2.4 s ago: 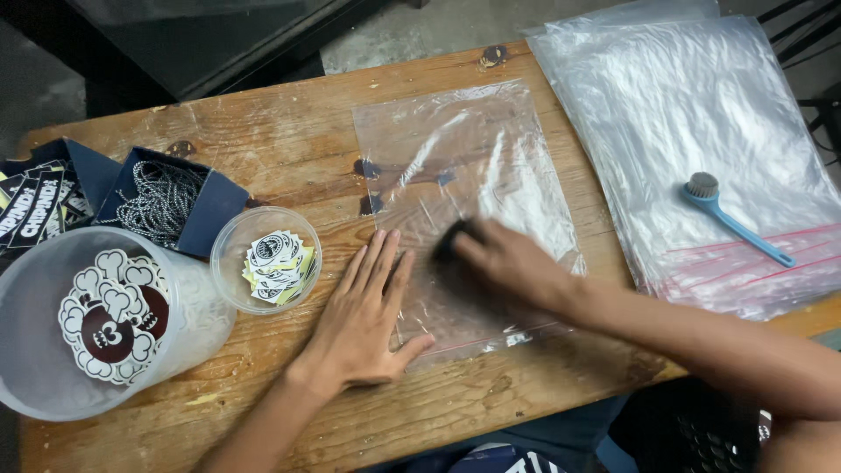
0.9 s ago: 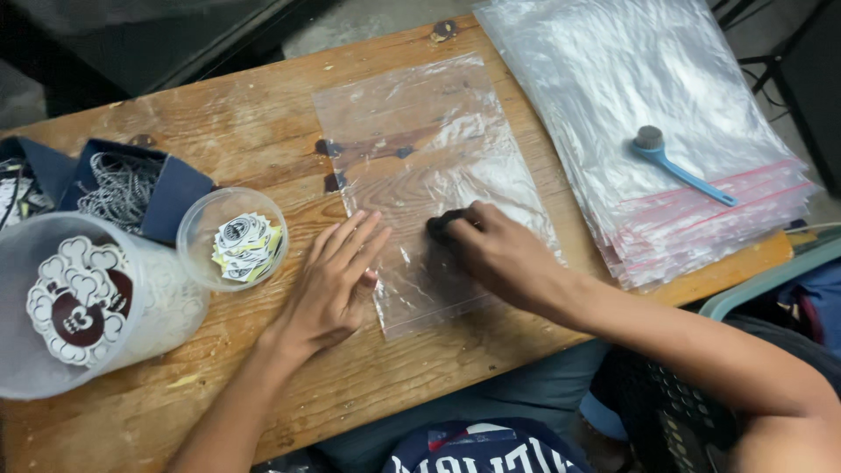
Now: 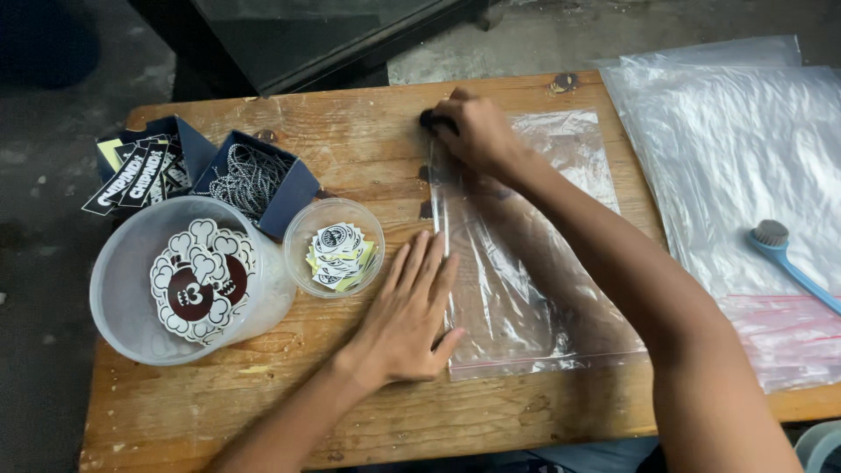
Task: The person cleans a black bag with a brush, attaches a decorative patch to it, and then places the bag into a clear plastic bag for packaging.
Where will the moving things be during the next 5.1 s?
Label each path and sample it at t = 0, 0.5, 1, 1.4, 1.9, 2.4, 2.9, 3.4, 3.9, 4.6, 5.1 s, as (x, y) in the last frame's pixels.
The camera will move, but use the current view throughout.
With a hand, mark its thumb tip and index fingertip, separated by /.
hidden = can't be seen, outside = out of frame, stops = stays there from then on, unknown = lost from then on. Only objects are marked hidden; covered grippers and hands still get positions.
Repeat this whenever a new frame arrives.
clear plastic zip bag: (528, 244) (528, 244) (532, 239) (630, 226) (519, 252) (536, 252) stops
small black cloth: (438, 122) (512, 265) (579, 188) (699, 307) (634, 255) (592, 226) (447, 385) (485, 352) (548, 307) (479, 351) (512, 220)
left hand: (461, 334)/(454, 253) (476, 354)/(484, 296) (478, 326)/(482, 313) (450, 228)/(466, 236) (475, 213)/(434, 133) (455, 282)/(480, 240) (450, 273)/(469, 229) (473, 385)/(476, 271) (484, 390)/(463, 267) (461, 384)/(469, 268) (476, 386)/(463, 260)
right hand: (439, 134)/(434, 121) (525, 276)/(523, 261) (606, 189)/(601, 175) outside/(669, 262) (618, 237)/(618, 238) (593, 247)/(584, 215) (475, 411)/(441, 386) (500, 378)/(487, 364) (576, 340)/(570, 321) (491, 373)/(491, 365) (524, 220)/(517, 232)

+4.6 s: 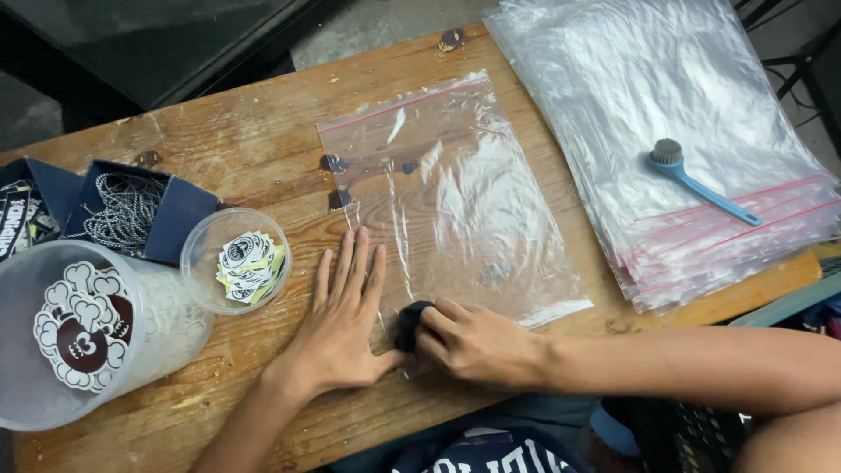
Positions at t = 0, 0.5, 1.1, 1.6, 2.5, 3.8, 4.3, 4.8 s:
clear plastic zip bag: (447, 217) (447, 217) (447, 217) (447, 217) (447, 217) (436, 224) (421, 215) (412, 189)
small black cloth: (414, 325) (427, 190) (394, 204) (386, 97) (412, 220) (572, 211) (623, 86) (627, 86)
left hand: (408, 360)/(383, 247) (422, 358)/(375, 240) (421, 356)/(355, 234) (425, 353)/(344, 237) (415, 347)/(425, 286) (468, 360)/(444, 305) (473, 332)/(463, 326) (403, 324)/(409, 296)
right hand: (429, 343)/(429, 335) (432, 186)/(434, 199) (406, 221)/(406, 211) (382, 104)/(378, 94) (408, 223)/(408, 211) (541, 208)/(561, 213) (637, 82)/(666, 37) (522, 257)/(517, 252)

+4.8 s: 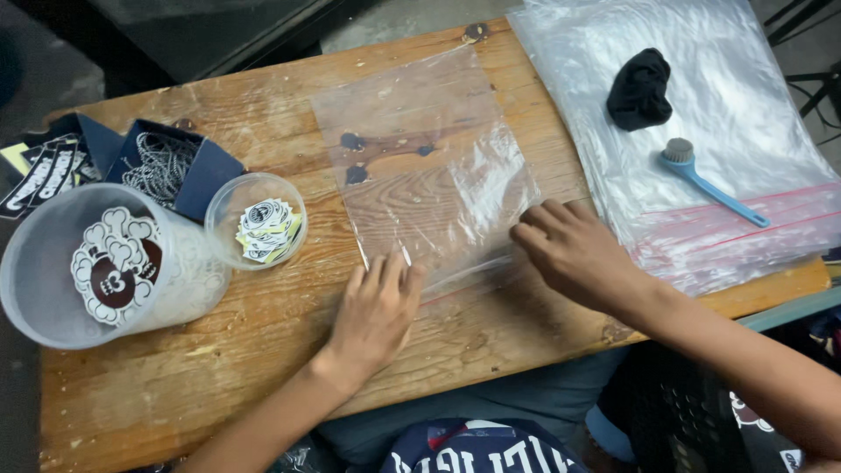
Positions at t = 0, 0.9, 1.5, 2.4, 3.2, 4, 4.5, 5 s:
clear plastic zip bag: (427, 177) (434, 179) (433, 160) stops
black pouch bag with skull tag: (775, 414) (775, 414) (795, 466) outside (470, 262) (464, 253) (460, 270) (510, 267)
left hand: (406, 302)/(415, 273) (560, 345)/(551, 317) (697, 377)/(725, 326) outside (408, 212)/(363, 142) (417, 201)/(376, 175) (464, 166)/(424, 204) (451, 231)/(447, 198)
right hand: (527, 246)/(523, 240) (681, 352)/(691, 327) outside outside (556, 280)/(588, 269) (515, 274)/(514, 240) (421, 301)/(458, 178) (531, 250)/(545, 217)

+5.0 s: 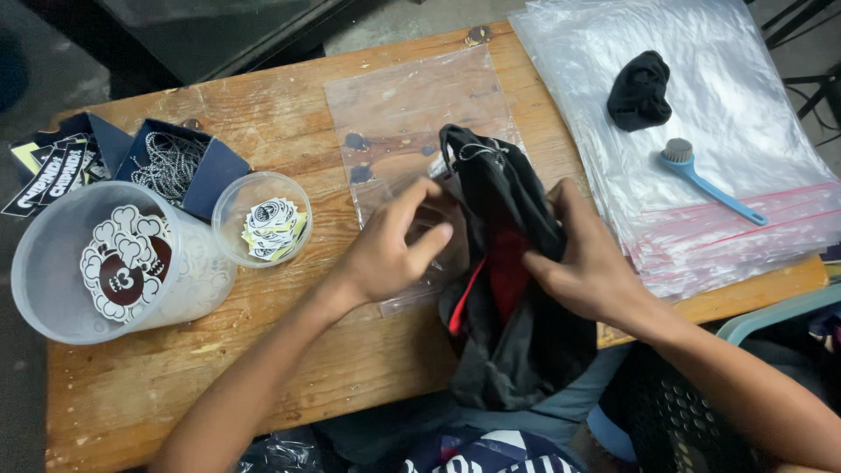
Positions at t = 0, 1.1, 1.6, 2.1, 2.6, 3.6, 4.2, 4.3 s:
clear plastic zip bag: (434, 171) (434, 171) (434, 171) (437, 152) (435, 150) (430, 138) (441, 150) (442, 152)
black pouch bag with skull tag: (513, 269) (525, 261) (503, 263) (551, 267) (552, 278) (548, 295) (487, 250) (478, 253)
left hand: (454, 233)/(450, 202) (502, 241)/(483, 256) (488, 223)/(483, 233) (461, 276)/(458, 241) (455, 274)/(449, 259) (458, 215)/(452, 229) (480, 239)/(476, 243) (468, 241)/(466, 245)
right hand: (533, 252)/(547, 219) (538, 252)/(562, 227) (468, 277)/(518, 238) (561, 268)/(585, 246) (563, 286)/(591, 263) (567, 314)/(537, 258) (481, 233)/(505, 207) (491, 238)/(506, 207)

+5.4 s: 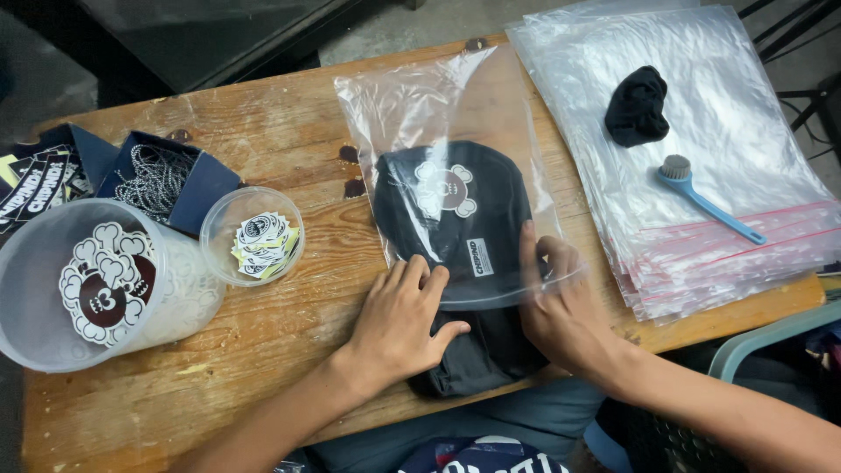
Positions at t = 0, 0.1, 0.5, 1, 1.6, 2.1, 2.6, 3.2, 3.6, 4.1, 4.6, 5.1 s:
black pouch bag with skull tag: (463, 267) (464, 266) (470, 266) (472, 250) (459, 185) (462, 182) (457, 178) stops
left hand: (460, 331)/(440, 288) (459, 331)/(440, 288) (467, 327)/(435, 287) (470, 378)/(438, 269) (448, 280)/(418, 264) (431, 293)/(411, 264) (405, 300)/(398, 261) (440, 328)/(411, 273) (448, 282)/(434, 221) (279, 294)/(279, 266) (240, 289)/(236, 269) (252, 299)/(258, 273)
right hand: (528, 287)/(528, 229) (532, 287)/(538, 222) (524, 393)/(537, 303) (550, 336)/(551, 245) (551, 268)/(548, 273) (536, 272)/(531, 263) (556, 282)/(555, 265) (538, 288)/(547, 263) (468, 268)/(476, 205) (366, 243)/(368, 223) (283, 233)/(281, 234) (275, 219)/(271, 222)

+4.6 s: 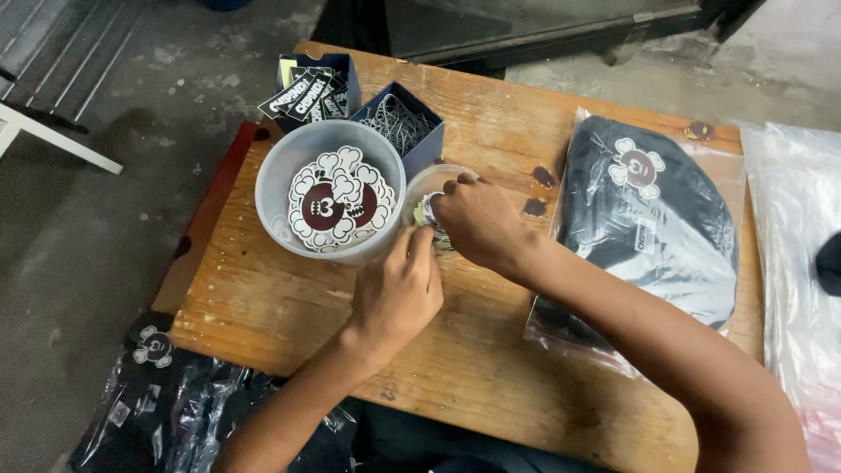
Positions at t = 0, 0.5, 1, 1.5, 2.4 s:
small white logo sticker: hidden hidden (712, 361) (636, 251) (641, 243)
left hand: (426, 250)/(431, 232) (476, 270)/(493, 251) (583, 361)/(631, 340) (654, 338)/(654, 340) (620, 349)/(614, 329)
right hand: (454, 215)/(450, 216) (473, 204)/(468, 204) (701, 378)/(691, 357) (586, 306)/(620, 249) (740, 410)/(743, 409)

